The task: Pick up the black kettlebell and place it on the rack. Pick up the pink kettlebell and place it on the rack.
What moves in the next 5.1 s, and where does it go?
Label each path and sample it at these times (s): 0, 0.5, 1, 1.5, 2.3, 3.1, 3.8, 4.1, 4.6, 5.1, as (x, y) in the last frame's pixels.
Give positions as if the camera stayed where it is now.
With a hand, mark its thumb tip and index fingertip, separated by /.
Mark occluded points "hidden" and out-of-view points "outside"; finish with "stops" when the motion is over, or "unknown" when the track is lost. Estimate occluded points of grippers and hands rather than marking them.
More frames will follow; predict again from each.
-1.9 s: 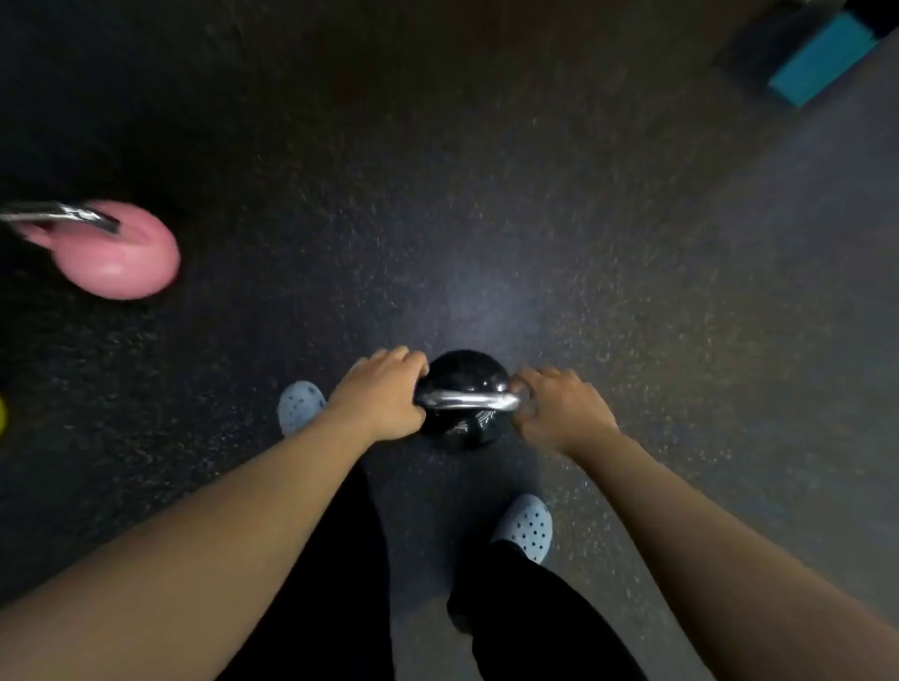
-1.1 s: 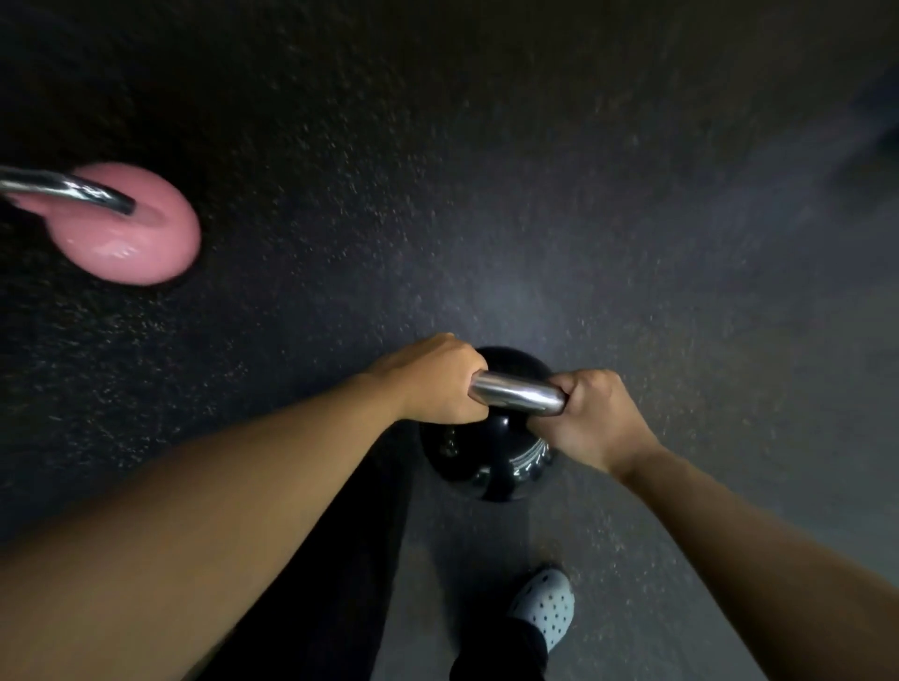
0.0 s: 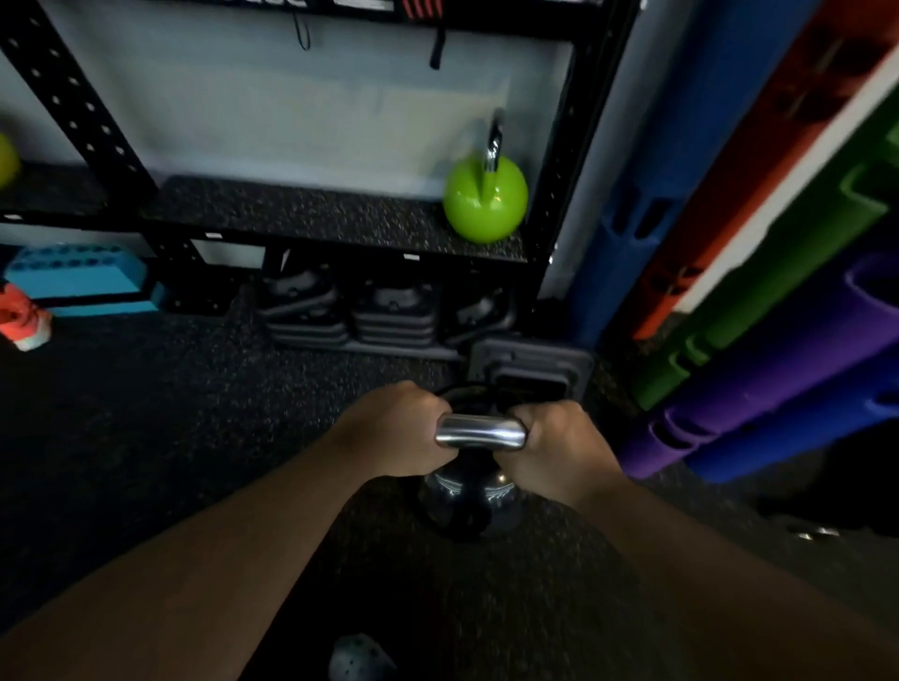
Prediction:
black kettlebell: (472, 477) (393, 240) (388, 169) (392, 168) (392, 157) stops
pink kettlebell: outside outside outside outside outside outside outside outside (160, 471) (227, 244)
left hand: (443, 430)/(418, 433) (381, 211)/(375, 209) (377, 146)/(378, 140) (385, 134)/(384, 126) (297, 177)/(294, 153) outside outside outside (109, 436)/(108, 439) (191, 211)/(192, 208)
right hand: (499, 433)/(510, 441) (416, 215)/(419, 215) (406, 143)/(400, 128) (411, 133)/(416, 133) (326, 154)/(316, 134) outside outside outside (141, 422)/(144, 409) (224, 204)/(226, 203)

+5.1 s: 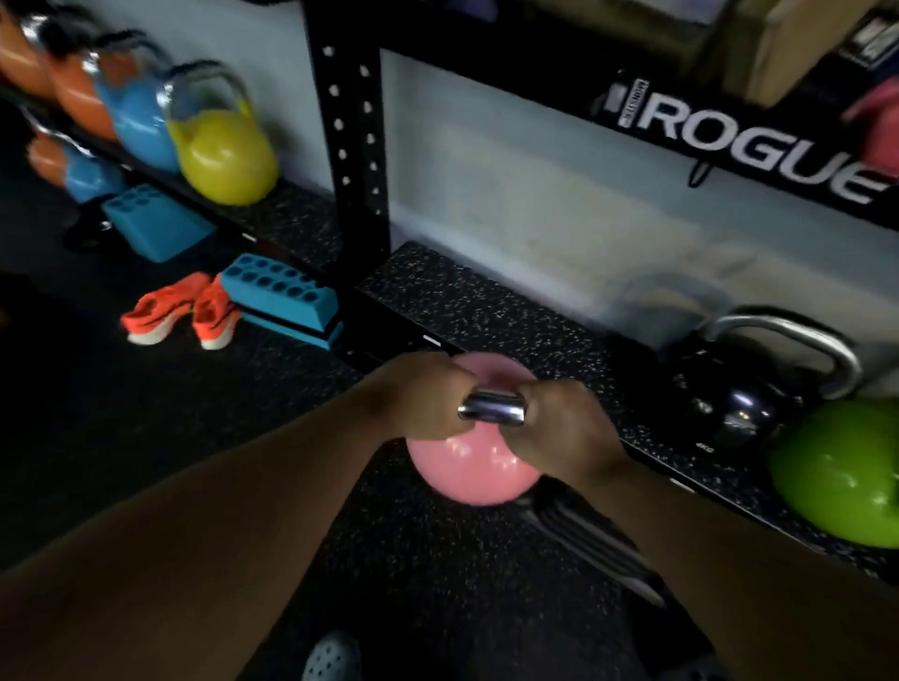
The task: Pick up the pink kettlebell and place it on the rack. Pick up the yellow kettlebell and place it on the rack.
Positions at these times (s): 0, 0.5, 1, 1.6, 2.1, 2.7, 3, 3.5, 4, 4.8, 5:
pink kettlebell: (475, 438) (505, 314) (516, 305) (512, 298) stops
yellow kettlebell: outside outside outside outside outside outside outside outside outside (124, 356) (167, 289)
left hand: (465, 416)/(464, 405) (501, 270)/(508, 259) (521, 234)/(523, 223) (493, 244)/(504, 189) (234, 358)/(226, 315) outside outside outside outside (73, 326)/(69, 323) (132, 255)/(123, 253)
right hand: (515, 423)/(516, 418) (538, 280)/(536, 272) (556, 242)/(561, 237) (525, 239)/(530, 194) (297, 316)/(278, 285) outside outside outside outside (109, 320)/(116, 300) (166, 256)/(173, 249)

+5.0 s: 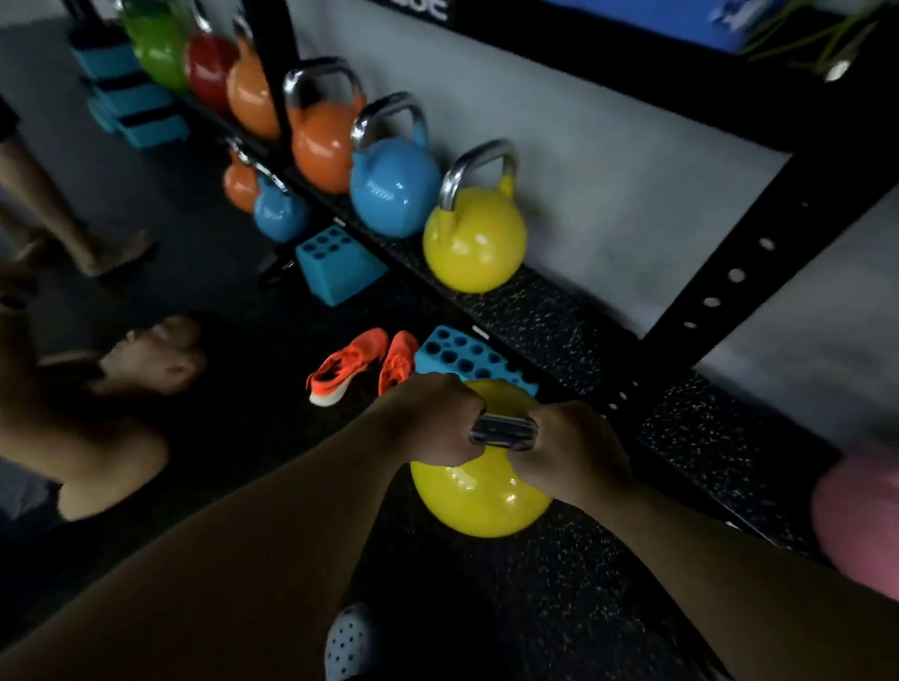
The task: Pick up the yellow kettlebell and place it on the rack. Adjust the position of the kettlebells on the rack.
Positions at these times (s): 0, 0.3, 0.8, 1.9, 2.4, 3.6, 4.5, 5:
yellow kettlebell: (480, 463) (517, 368) (554, 306) (561, 302) (570, 314) stops
left hand: (474, 440)/(459, 431) (515, 320)/(513, 306) (560, 254)/(563, 239) (580, 226)/(585, 220) (608, 308)/(639, 276) outside outside outside
right hand: (518, 450)/(537, 448) (554, 330)/(557, 324) (598, 266)/(591, 259) (605, 263)/(618, 223) (712, 333)/(705, 295) outside outside outside

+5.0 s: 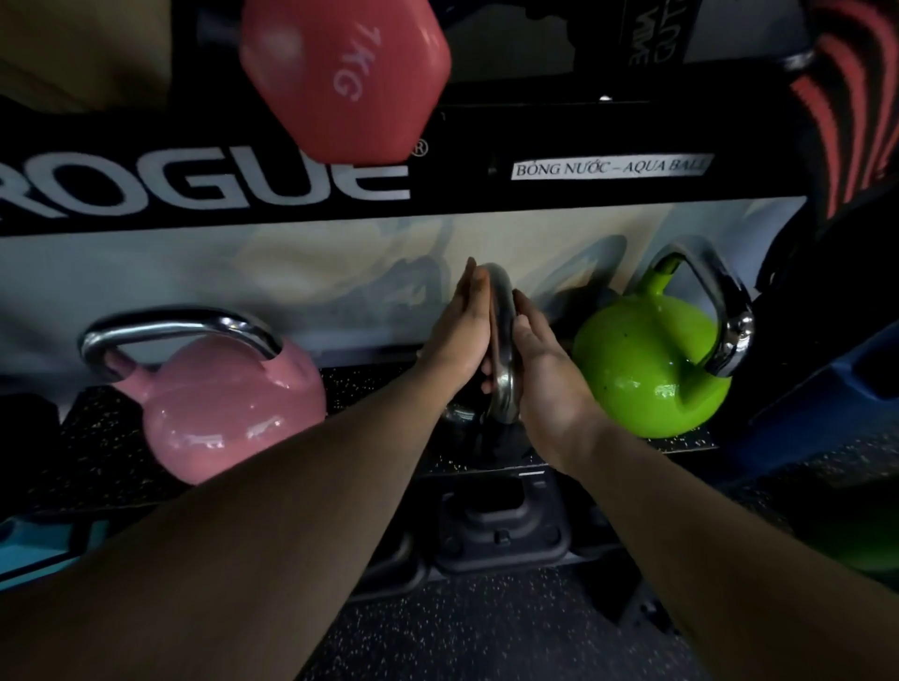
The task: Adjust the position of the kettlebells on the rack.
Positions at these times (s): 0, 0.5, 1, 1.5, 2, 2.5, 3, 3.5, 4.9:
black kettlebell: (489, 400) (488, 403) (493, 402) (494, 398) (468, 381) stops
pink kettlebell: (229, 403) (229, 403) (229, 403) (229, 403) (229, 403) (254, 405) (227, 417) (226, 416) (202, 429)
left hand: (485, 266)/(479, 261) (487, 274)/(475, 262) (487, 276)/(476, 264) (484, 276)/(476, 265) (272, 311)/(248, 273) (108, 329)/(118, 361) (92, 303)/(136, 321) (96, 304)/(138, 310) (50, 288)/(149, 294)
right hand: (515, 319)/(502, 293) (514, 313)/(503, 286) (517, 311)/(501, 285) (524, 317)/(505, 291) (357, 294)/(357, 279) (152, 322)/(204, 311) (131, 336)/(131, 328) (116, 324)/(117, 316) (78, 344)/(104, 314)

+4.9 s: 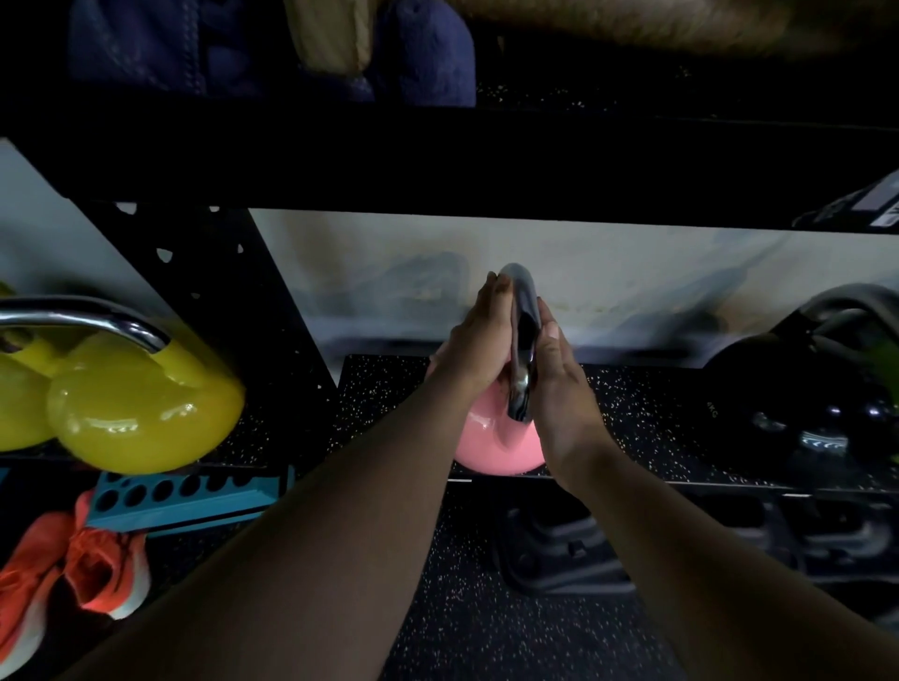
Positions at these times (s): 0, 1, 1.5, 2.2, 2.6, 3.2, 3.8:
pink kettlebell: (501, 410) (503, 391) stops
left hand: (510, 267)/(511, 278) (404, 367)/(408, 364) (70, 372)/(91, 356) (22, 276)/(54, 277) (60, 265)/(90, 252) (47, 251)/(107, 247) (58, 259)/(110, 256)
right hand: (554, 323)/(539, 296) (538, 387)/(535, 355) (137, 381)/(140, 371) (11, 325)/(64, 331) (60, 302)/(81, 286) (29, 305)/(69, 278) (23, 308)/(65, 277)

